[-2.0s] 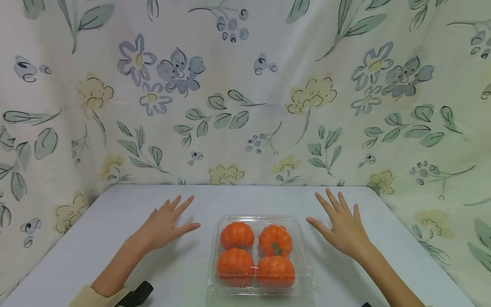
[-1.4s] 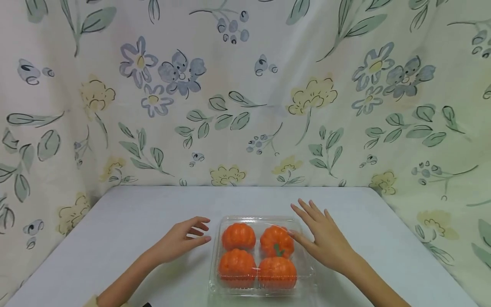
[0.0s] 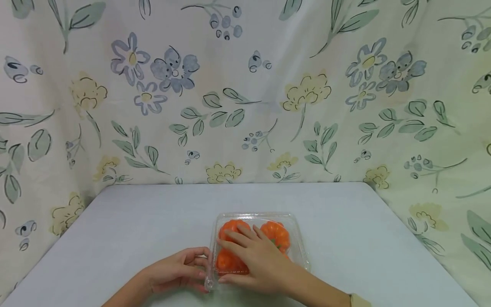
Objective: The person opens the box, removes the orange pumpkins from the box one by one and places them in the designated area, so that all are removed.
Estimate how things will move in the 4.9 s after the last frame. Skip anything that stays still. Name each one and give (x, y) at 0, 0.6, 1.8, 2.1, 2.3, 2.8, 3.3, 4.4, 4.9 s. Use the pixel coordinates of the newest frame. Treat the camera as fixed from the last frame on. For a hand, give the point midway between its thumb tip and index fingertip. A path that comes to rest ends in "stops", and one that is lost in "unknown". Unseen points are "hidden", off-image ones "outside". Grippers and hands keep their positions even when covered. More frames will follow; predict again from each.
clear plastic clamshell box: (256, 253) (258, 243) stops
left hand: (207, 270) (210, 258) (210, 262) stops
right hand: (217, 261) (218, 253) (221, 254) (221, 254) (221, 255) (221, 255) (220, 255) (221, 253) (221, 251)

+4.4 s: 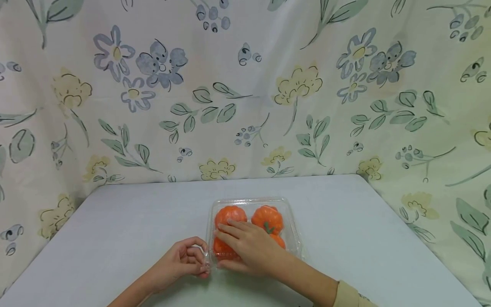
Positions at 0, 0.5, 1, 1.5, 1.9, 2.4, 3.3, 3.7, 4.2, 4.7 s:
left hand: (205, 263) (205, 260) (205, 256) (205, 248) (207, 244) (206, 239) (207, 231) stops
right hand: (214, 250) (215, 248) (214, 248) (217, 248) (226, 248) (246, 248) (282, 242) (297, 235) (303, 238) (305, 245)

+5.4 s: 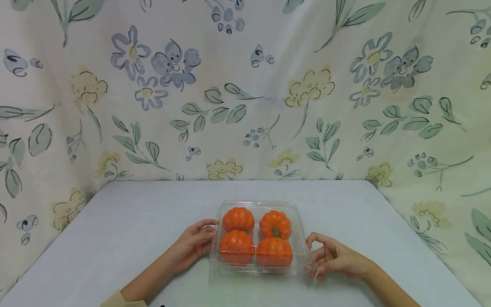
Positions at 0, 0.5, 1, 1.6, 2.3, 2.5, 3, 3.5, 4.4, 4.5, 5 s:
right hand: (314, 261) (316, 265) (315, 268) (316, 271) (314, 267) (313, 264) (314, 255) (314, 245) (312, 222) (312, 219) (310, 200)

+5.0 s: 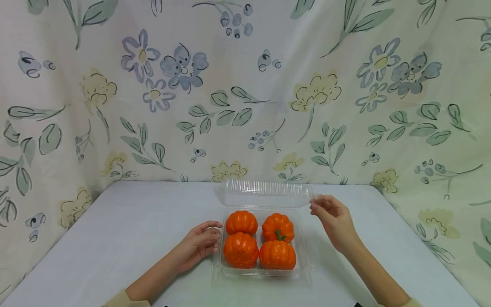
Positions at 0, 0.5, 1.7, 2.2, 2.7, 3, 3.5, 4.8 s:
right hand: (315, 204) (312, 192) (301, 188) (299, 190) (299, 195) (298, 197) stops

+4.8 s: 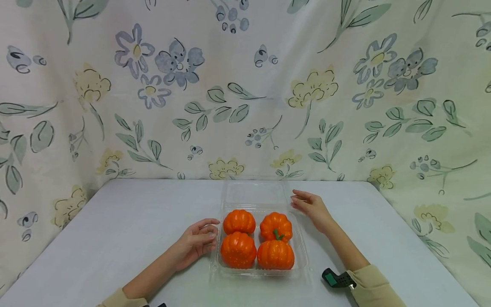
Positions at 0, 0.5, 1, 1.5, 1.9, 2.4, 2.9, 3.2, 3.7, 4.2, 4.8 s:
left hand: (216, 231) (216, 230) (217, 231) (217, 228) (218, 229) (218, 229) (215, 220) (219, 216) stops
right hand: (294, 196) (293, 198) (292, 199) (287, 206) (280, 214) (278, 221) (275, 224) (275, 225) (272, 225) stops

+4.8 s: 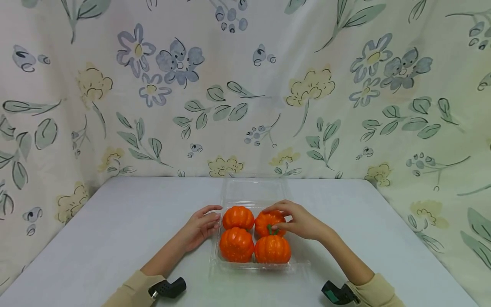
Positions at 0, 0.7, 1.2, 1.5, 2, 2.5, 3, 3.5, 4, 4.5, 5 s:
orange pumpkin with green stem: (270, 224) (273, 217) (277, 213) (280, 210) (284, 207) (285, 204) (287, 201) (288, 200) (288, 200) (291, 198) (298, 194)
right hand: (268, 222) (274, 214) (278, 208) (279, 206) (284, 203) (288, 200) (290, 199) (290, 197) (292, 196) (295, 194) (303, 190)

